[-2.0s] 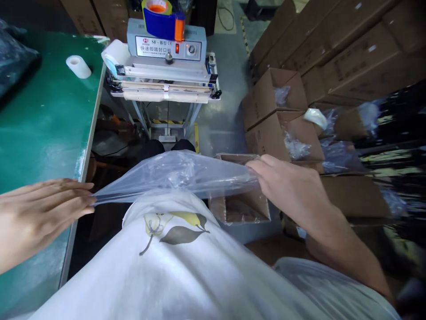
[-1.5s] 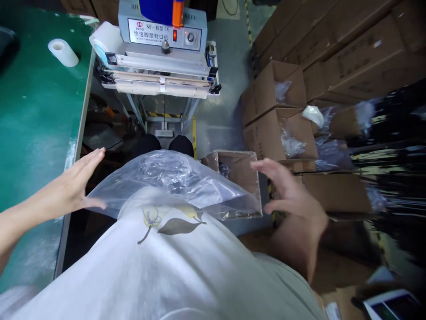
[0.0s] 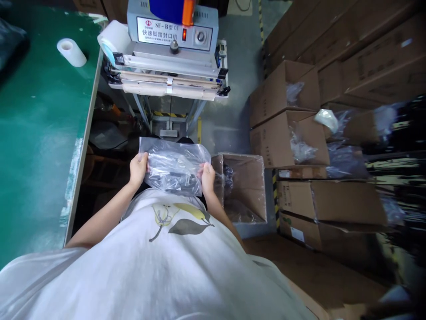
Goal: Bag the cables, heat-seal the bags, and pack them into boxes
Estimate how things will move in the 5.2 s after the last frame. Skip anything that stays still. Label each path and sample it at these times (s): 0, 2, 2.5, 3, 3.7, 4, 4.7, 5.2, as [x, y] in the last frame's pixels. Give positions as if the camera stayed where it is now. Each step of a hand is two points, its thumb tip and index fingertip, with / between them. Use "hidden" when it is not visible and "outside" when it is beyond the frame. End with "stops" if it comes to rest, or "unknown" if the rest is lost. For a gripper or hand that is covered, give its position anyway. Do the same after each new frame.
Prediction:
clear plastic bag of cables with white label: [174, 167] [183, 133] [172, 141] [156, 138] [150, 128] [147, 144] [165, 137] [163, 116]
left hand: [146, 153]/[147, 161] [166, 132]/[165, 142] [143, 123]/[147, 127] [109, 119]/[119, 126] [89, 123]/[96, 130] [83, 133]/[82, 141] [121, 130]/[123, 132] [120, 90]/[127, 102]

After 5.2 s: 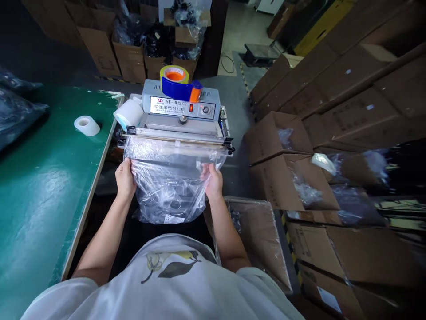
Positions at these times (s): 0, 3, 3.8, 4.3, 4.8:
right hand: [211, 162]/[203, 165] [208, 148]/[205, 153] [208, 150]/[205, 156] [209, 150]/[206, 156] [211, 147]/[205, 153]

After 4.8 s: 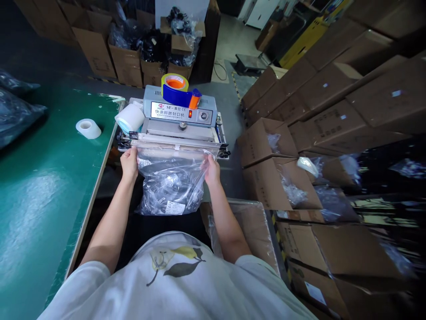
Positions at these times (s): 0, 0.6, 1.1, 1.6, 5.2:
clear plastic bag of cables with white label: [170, 183] [175, 187] [172, 203] [186, 212] [227, 254]
left hand: [135, 144]/[138, 153] [123, 166]/[129, 167] [171, 200]/[170, 193] [188, 211]/[187, 197] [224, 246]/[232, 247]
right hand: [209, 151]/[204, 156] [223, 180]/[212, 176] [171, 198]/[171, 194] [183, 204]/[186, 205] [232, 260]/[236, 264]

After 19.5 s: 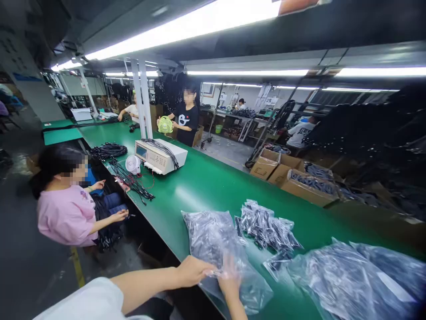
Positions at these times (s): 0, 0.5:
large clear bag of packaged cables: [220, 253] [212, 240]
left hand: [211, 274]/[217, 273] [206, 259]/[211, 257]
right hand: [217, 267]/[218, 252] [210, 249]/[213, 232]

